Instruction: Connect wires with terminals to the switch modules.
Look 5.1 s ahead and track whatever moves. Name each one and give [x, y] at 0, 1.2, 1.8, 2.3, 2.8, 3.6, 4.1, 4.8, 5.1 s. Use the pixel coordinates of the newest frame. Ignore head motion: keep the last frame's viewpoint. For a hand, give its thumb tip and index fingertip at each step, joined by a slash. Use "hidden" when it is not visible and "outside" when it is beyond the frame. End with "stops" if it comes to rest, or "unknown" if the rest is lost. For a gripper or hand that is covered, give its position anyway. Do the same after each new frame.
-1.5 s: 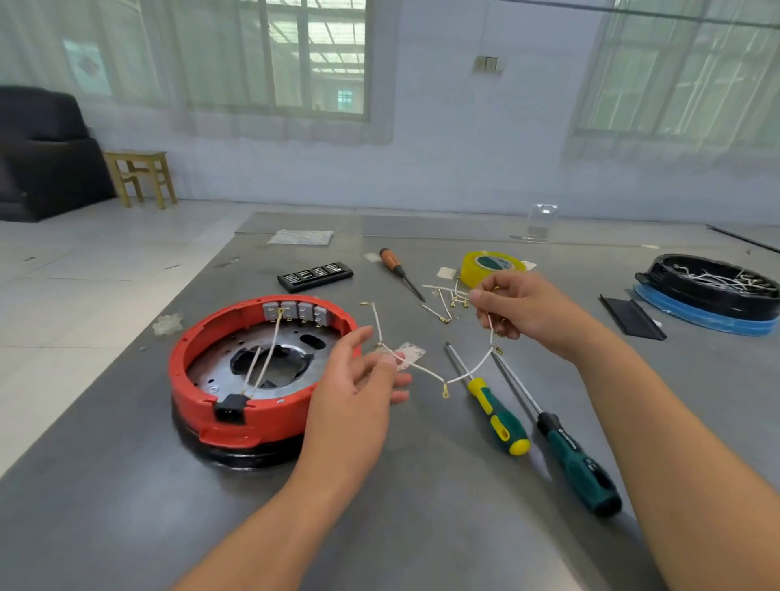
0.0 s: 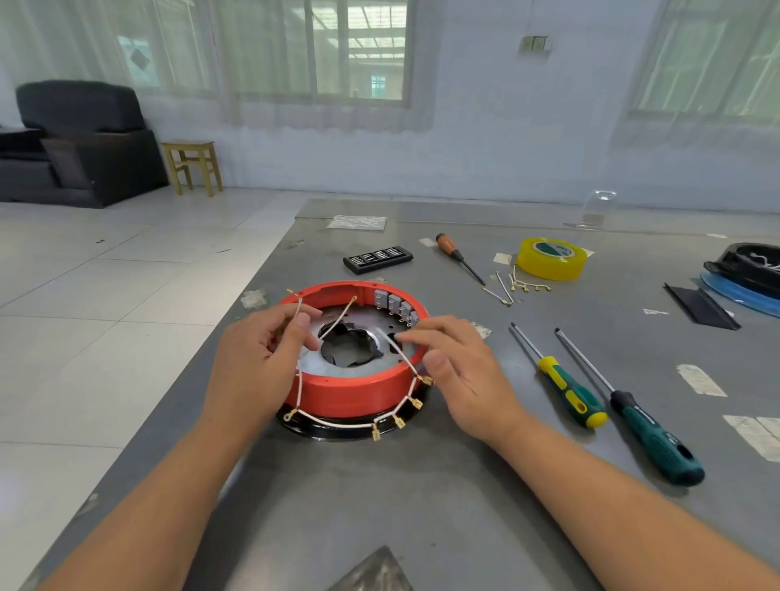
long white wire with brass terminals: [362, 425] [348, 419] [383, 289] [381, 289] [376, 288] [366, 315] [364, 318] [368, 327] [368, 317]
left hand: [301, 314]/[320, 320] [280, 309]/[301, 302] [314, 259]/[324, 247] [308, 281]/[329, 261] [316, 290]/[307, 285] [323, 303]/[299, 291] [304, 313]/[296, 288] [290, 296]/[293, 300] [289, 293]/[290, 299]
right hand: [432, 339]/[402, 335] [426, 332]/[393, 348] [468, 260]/[461, 246] [425, 338]/[414, 319] [399, 350]/[391, 331] [318, 293]/[314, 286] [314, 297]/[317, 295] [307, 290]/[308, 283] [308, 288]/[303, 282]

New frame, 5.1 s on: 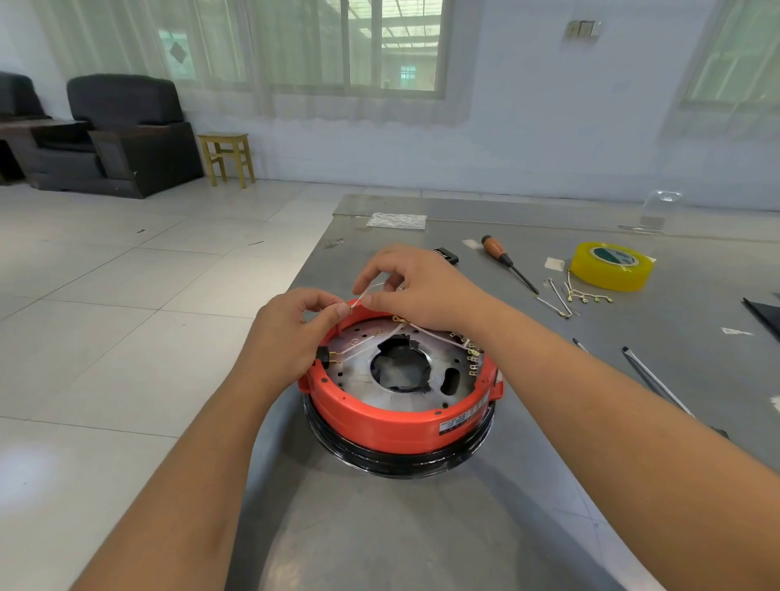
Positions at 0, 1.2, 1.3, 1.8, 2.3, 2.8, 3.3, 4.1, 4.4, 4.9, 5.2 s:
long white wire with brass terminals: [427, 333] [407, 359] [408, 360] [425, 303] [437, 332] [436, 324] [426, 289] [428, 343] [432, 351] [433, 373] [437, 384]
left hand: [343, 303]/[344, 309] [330, 288]/[331, 285] [330, 287]/[332, 285] [321, 286]/[318, 289] [343, 301]/[342, 306] [348, 300]/[345, 308] [347, 319]/[344, 317] [344, 324]/[345, 326] [312, 309]/[317, 318] [327, 341]/[344, 355] [324, 343]/[344, 331]
right hand: [364, 299]/[359, 293] [435, 317]/[422, 323] [425, 378]/[423, 361] [453, 265]/[455, 257] [455, 259]/[453, 244] [463, 260]/[453, 240] [475, 322]/[459, 321] [357, 324]/[354, 320] [362, 326]/[360, 326] [352, 345]/[350, 346] [350, 339]/[349, 339]

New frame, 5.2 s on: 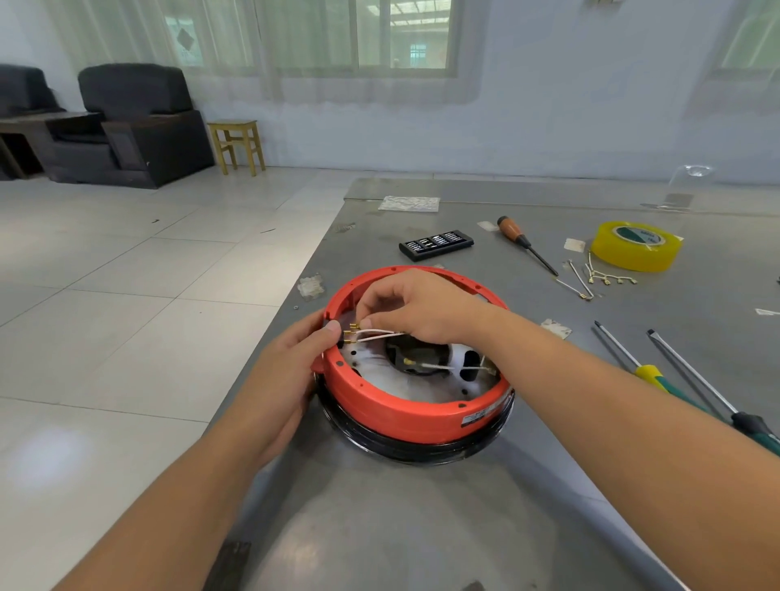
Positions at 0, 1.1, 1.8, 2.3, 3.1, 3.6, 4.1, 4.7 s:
red and black round cooker base: [416, 362] [421, 349] [421, 350] [422, 349] [422, 350] [423, 353] [412, 355] [442, 279]
long white wire with brass terminals: [453, 368] [447, 356] [443, 364] [445, 361] [440, 364] [444, 365] [508, 274] [508, 274]
left hand: [338, 327]/[358, 315] [314, 326]/[325, 289] [312, 328]/[323, 290] [311, 330]/[320, 290] [311, 328]/[320, 290] [315, 326]/[330, 289] [309, 324]/[321, 298] [382, 309]/[368, 309]
right hand: [364, 323]/[363, 322] [361, 319]/[357, 320] [356, 322]/[351, 323] [357, 324]/[355, 324] [354, 324]/[353, 324] [355, 322]/[350, 321] [458, 272]/[449, 294] [530, 283]/[507, 297]

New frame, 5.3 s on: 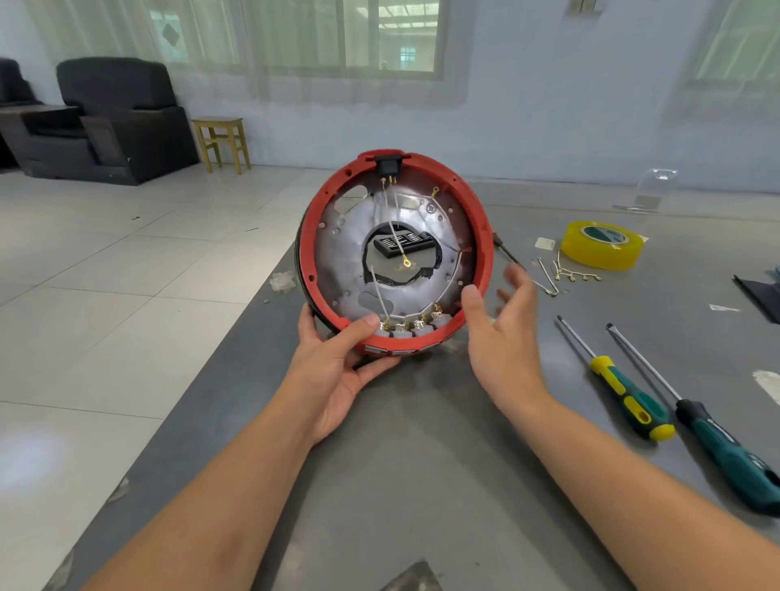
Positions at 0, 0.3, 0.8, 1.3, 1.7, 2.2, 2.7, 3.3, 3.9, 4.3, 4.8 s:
red and black round cooker base: [395, 253] [404, 254] [411, 254] [404, 254] [408, 254] [414, 256] [410, 254] [418, 256] stops
long white wire with brass terminals: [455, 271] [465, 252] [472, 250] [464, 276] [475, 271] [482, 268] [476, 269] [484, 277] stops
left hand: [382, 325]/[343, 291] [384, 331]/[343, 298] [384, 326]/[343, 284] [391, 334]/[337, 292] [394, 350]/[352, 301] [395, 353]/[352, 296] [392, 350]/[351, 296] [401, 354]/[348, 296] [397, 357]/[348, 297] stops
right hand: [469, 288]/[498, 266] [421, 315]/[416, 315] [439, 308]/[427, 315] [410, 318]/[402, 315] [408, 298]/[403, 300] [408, 316]/[400, 315] [405, 301]/[399, 305] [412, 303]/[411, 313] [410, 308]/[408, 318] [408, 311]/[403, 319] [407, 307]/[400, 314]

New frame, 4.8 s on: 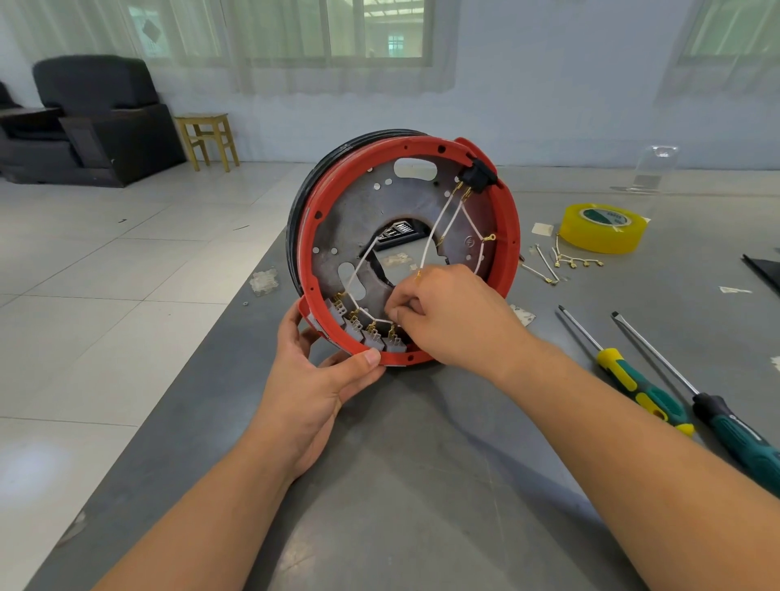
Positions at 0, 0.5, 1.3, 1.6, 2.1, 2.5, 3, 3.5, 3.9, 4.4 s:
red and black round cooker base: [403, 247] [411, 247] [410, 247] [410, 247] [412, 247] [413, 247] [418, 249] [424, 249] [419, 247] [415, 247]
long white wire with brass terminals: [478, 267] [481, 278] [482, 276] [483, 277] [485, 277] [488, 278] [490, 284] [496, 290] [490, 286] [485, 286]
left hand: [382, 364]/[329, 296] [372, 346]/[339, 300] [371, 347]/[342, 302] [371, 348]/[342, 301] [372, 350]/[347, 305] [378, 352]/[348, 305] [379, 358]/[349, 309] [374, 348]/[354, 310] [370, 347]/[349, 313] [367, 354]/[349, 323]
right hand: [394, 304]/[387, 312] [378, 314]/[377, 319] [385, 304]/[386, 315] [385, 304]/[383, 312] [385, 302]/[382, 307] [382, 303]/[380, 306] [376, 308]/[376, 312] [374, 310]/[371, 317] [375, 306]/[374, 313] [378, 301]/[375, 307]

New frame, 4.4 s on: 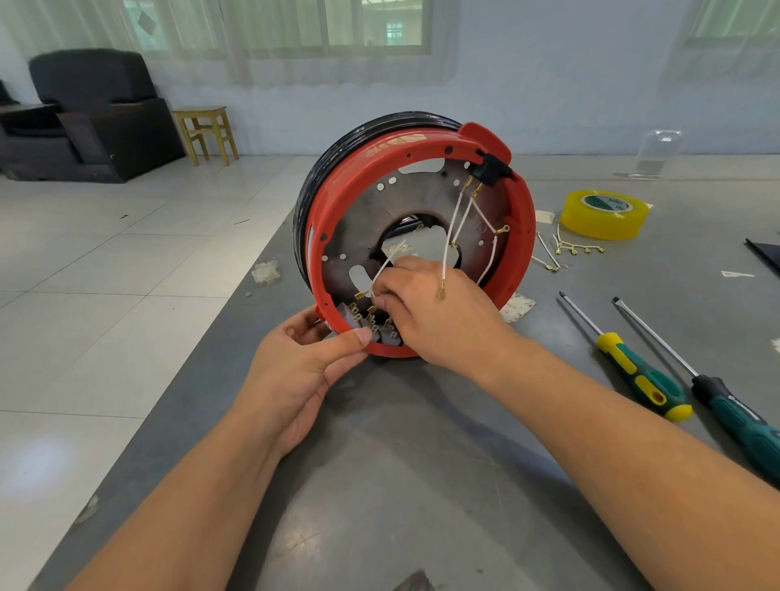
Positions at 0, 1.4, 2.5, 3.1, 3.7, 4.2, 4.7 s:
left hand: [368, 340]/[350, 311] [374, 346]/[359, 313] [369, 333]/[344, 300] [369, 320]/[317, 310] [363, 318]/[348, 332] [366, 320]/[350, 330] [358, 315]/[334, 322]

